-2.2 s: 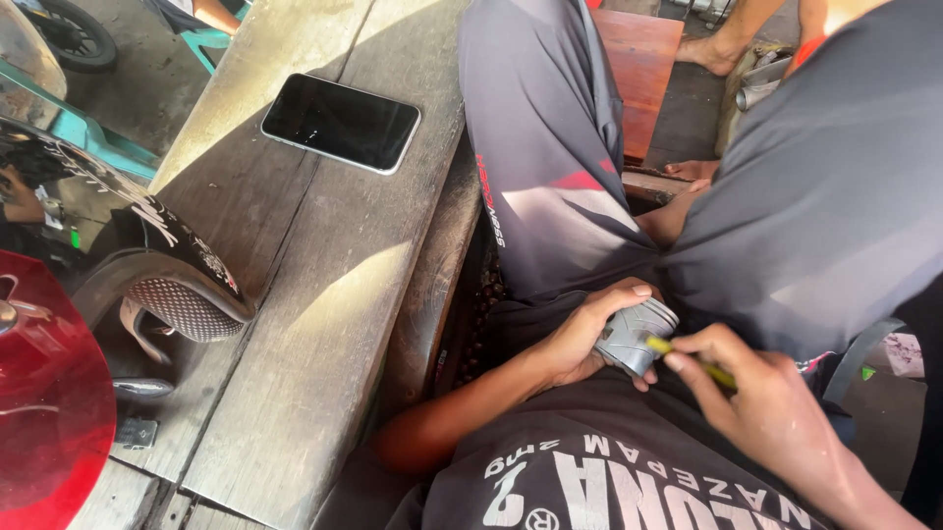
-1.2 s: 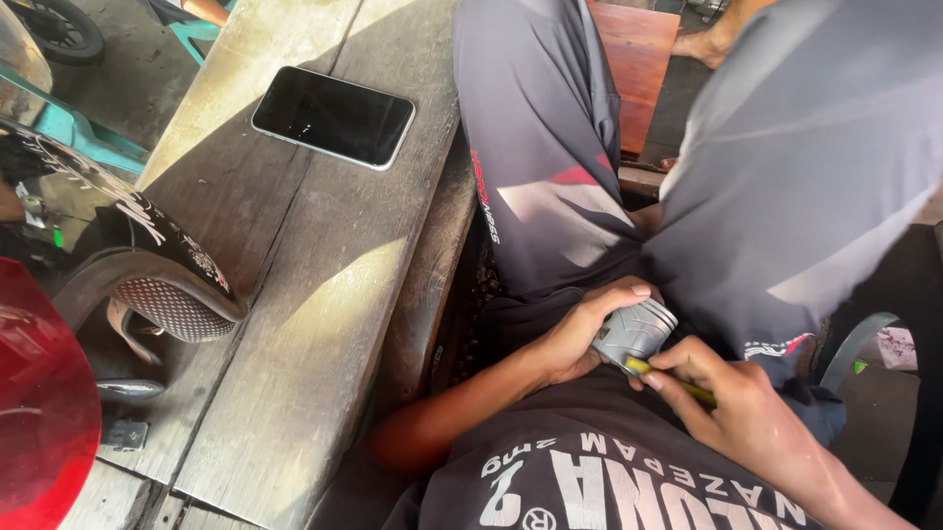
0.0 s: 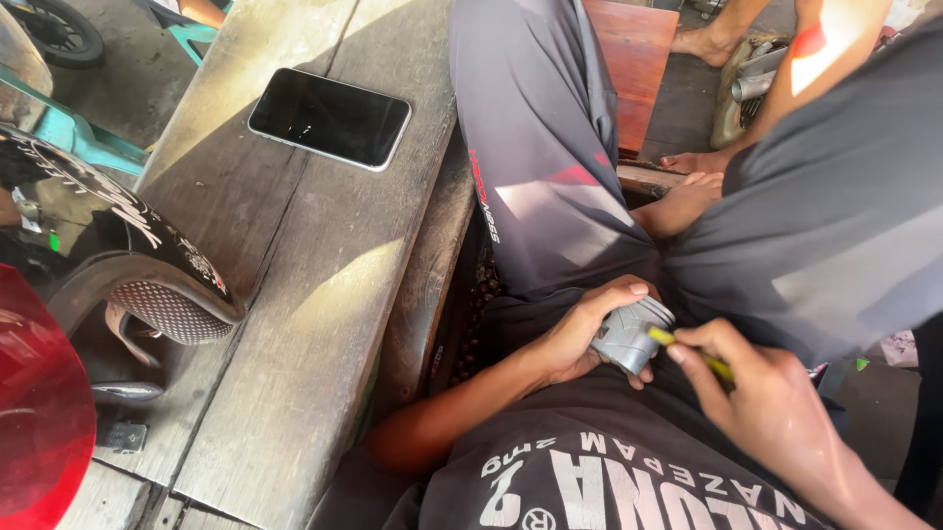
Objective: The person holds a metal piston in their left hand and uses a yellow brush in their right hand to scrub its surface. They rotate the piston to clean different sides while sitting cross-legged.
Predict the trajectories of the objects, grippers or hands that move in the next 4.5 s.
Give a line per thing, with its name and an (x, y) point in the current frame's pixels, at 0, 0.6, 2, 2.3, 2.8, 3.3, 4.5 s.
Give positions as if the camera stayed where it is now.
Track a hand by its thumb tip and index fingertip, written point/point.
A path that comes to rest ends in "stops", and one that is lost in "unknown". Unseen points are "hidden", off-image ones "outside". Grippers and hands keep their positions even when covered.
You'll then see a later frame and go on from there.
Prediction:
left hand: (646, 290)/(658, 306) (655, 304)/(659, 309) stops

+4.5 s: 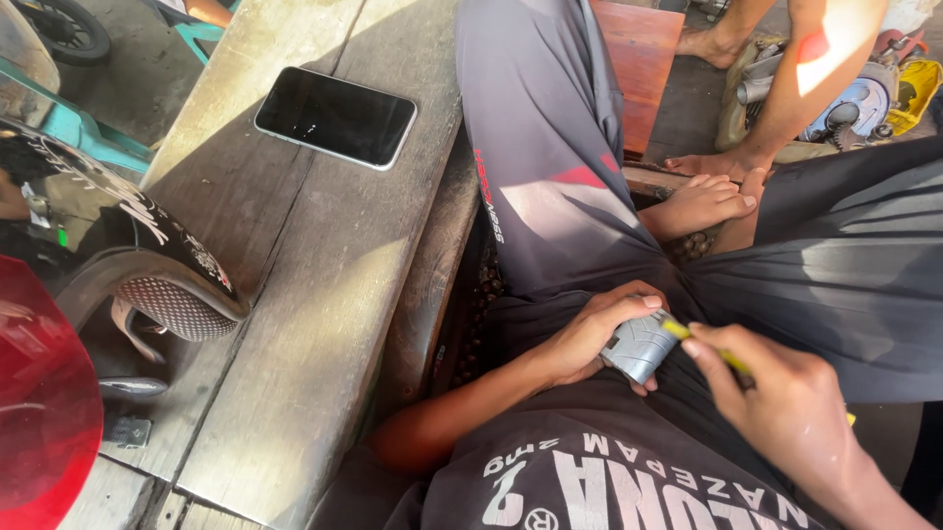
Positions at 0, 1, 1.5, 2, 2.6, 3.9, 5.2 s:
yellow brush: (734, 361) (710, 381) (723, 369) (733, 358) (747, 326) (719, 372) (726, 380)
right hand: (690, 355)/(693, 345) (672, 372)/(673, 360) (683, 359)/(684, 346) (685, 358)/(681, 350) (703, 319)/(702, 311) (669, 364)/(666, 347) (677, 366)/(667, 354)

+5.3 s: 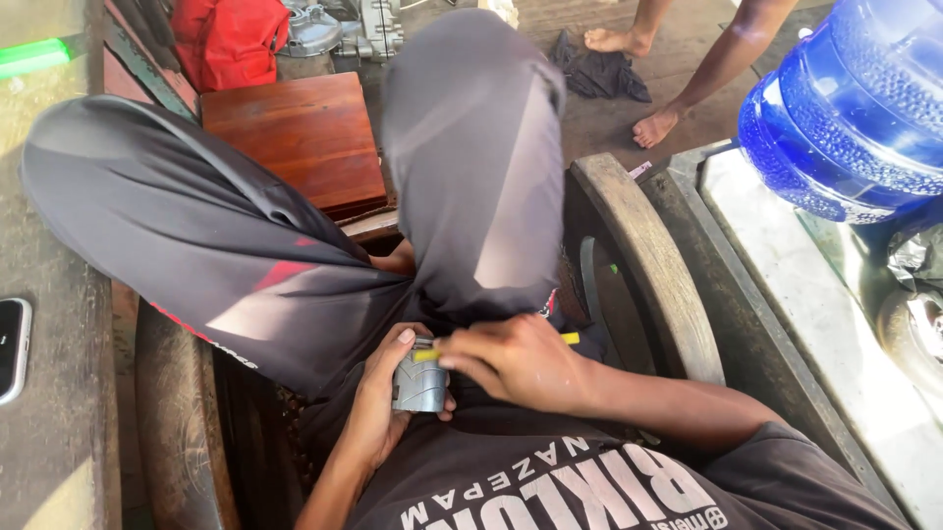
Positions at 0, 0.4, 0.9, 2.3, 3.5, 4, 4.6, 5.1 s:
yellow brush: (492, 347) (483, 375) (485, 371) (499, 350) (501, 349) (499, 353) (502, 359) (499, 361)

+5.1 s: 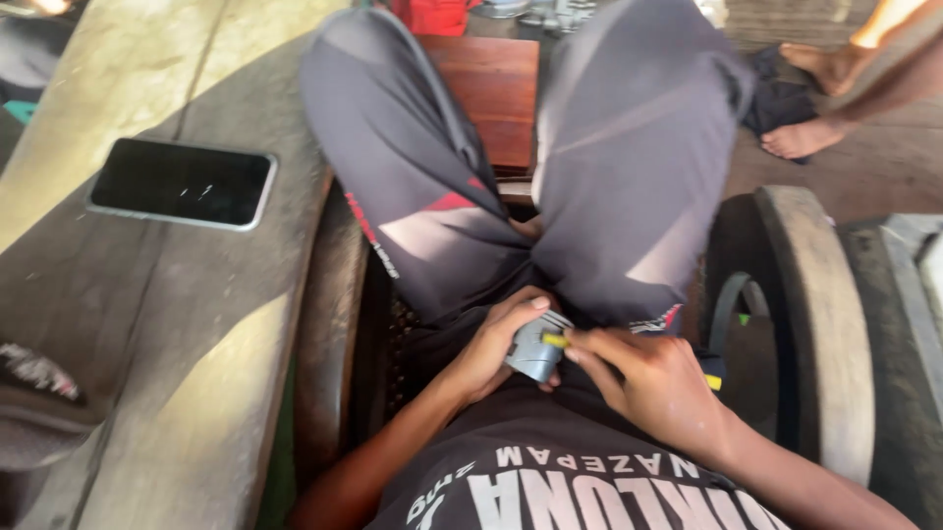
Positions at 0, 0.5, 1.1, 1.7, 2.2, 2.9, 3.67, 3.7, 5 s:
left hand: (547, 301)/(555, 315) (550, 309)/(554, 319) (551, 312)/(555, 319) (550, 311)/(554, 321) (553, 315)/(554, 326) (539, 306)/(556, 315) (526, 301)/(550, 305) (529, 300)/(549, 306) (543, 306)/(556, 309)
right hand: (576, 351)/(573, 334) (572, 362)/(568, 347) (582, 348)/(581, 335) (574, 347)/(574, 333) (581, 346)/(579, 331) (586, 359)/(587, 332) (560, 371)/(557, 366) (568, 359)/(566, 352) (576, 367)/(575, 350)

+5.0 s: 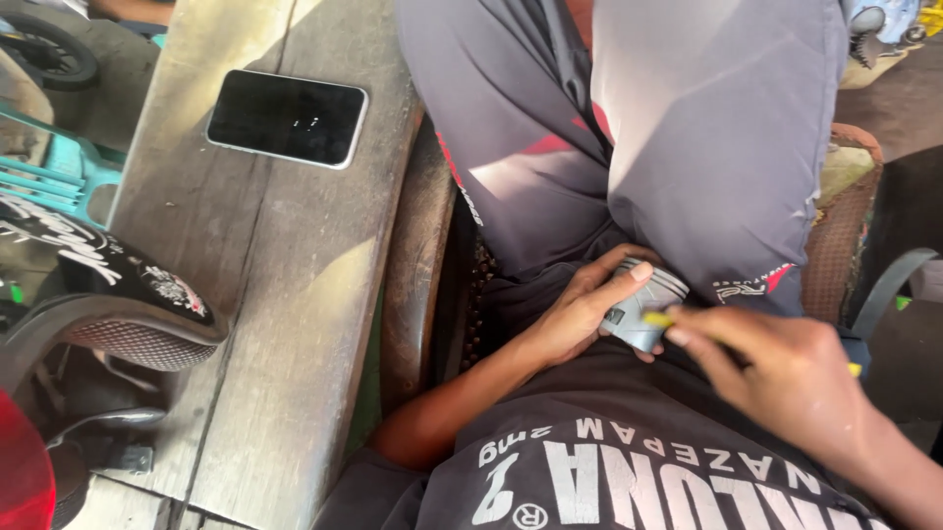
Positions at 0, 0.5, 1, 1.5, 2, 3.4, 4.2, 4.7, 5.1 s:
silver metal piston: (642, 306) (642, 308) (634, 303) (650, 301) (651, 296) (669, 303) (660, 307) stops
yellow brush: (740, 340) (731, 343) (716, 354) (725, 349) (710, 355) (767, 338) (756, 347) (758, 344) (733, 362)
left hand: (645, 269)/(660, 272) (625, 296)/(660, 274) (618, 291)/(647, 272) (645, 294)/(662, 266) (636, 287)/(647, 268) (660, 296)/(667, 276) (653, 296)/(660, 273) (654, 298)/(661, 274) (661, 304)/(670, 278)
right hand: (675, 342)/(678, 323) (684, 336)/(683, 317) (668, 347)/(668, 316) (679, 341)/(680, 323) (667, 344)/(671, 326) (703, 343)/(710, 329) (698, 345)/(705, 331) (697, 343)/(702, 325) (683, 360)/(688, 340)

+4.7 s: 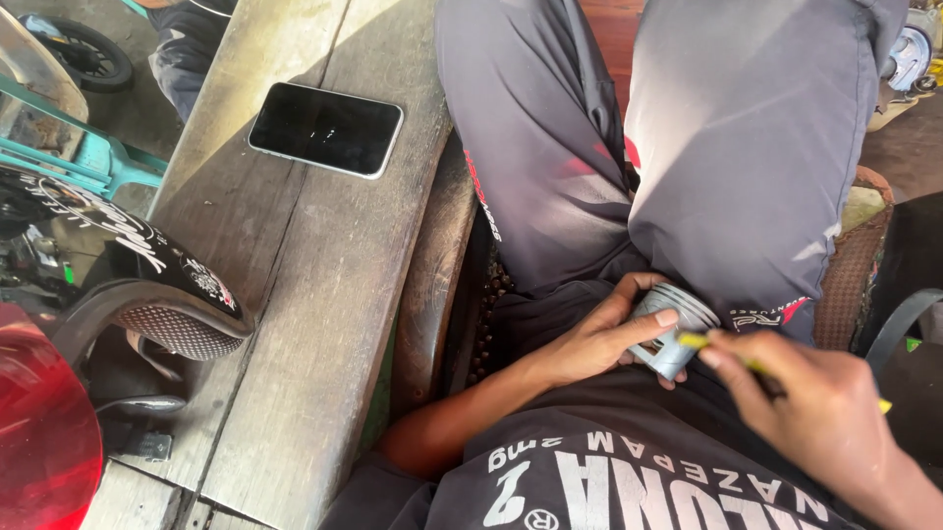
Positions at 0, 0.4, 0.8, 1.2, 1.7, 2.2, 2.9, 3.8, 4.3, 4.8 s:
yellow brush: (772, 370) (746, 386) (779, 359) (737, 394) (766, 377) (780, 363) (745, 391) (777, 360) (768, 368) (753, 372)
left hand: (670, 318)/(676, 296) (677, 325)/(686, 301) (675, 324)/(681, 303) (672, 320)/(681, 300) (670, 319)/(680, 299) (668, 319)/(679, 301) (668, 317)/(680, 297) (663, 315)/(675, 296) (658, 304)/(671, 298) (655, 298)/(674, 292)
right hand: (711, 365)/(717, 348) (697, 382)/(702, 362) (712, 362)/(721, 348) (692, 391)/(694, 375) (707, 371)/(715, 358) (710, 366)/(719, 350) (689, 390)/(695, 368) (706, 367)/(715, 347) (690, 370)/(694, 354) (689, 361)/(686, 360)

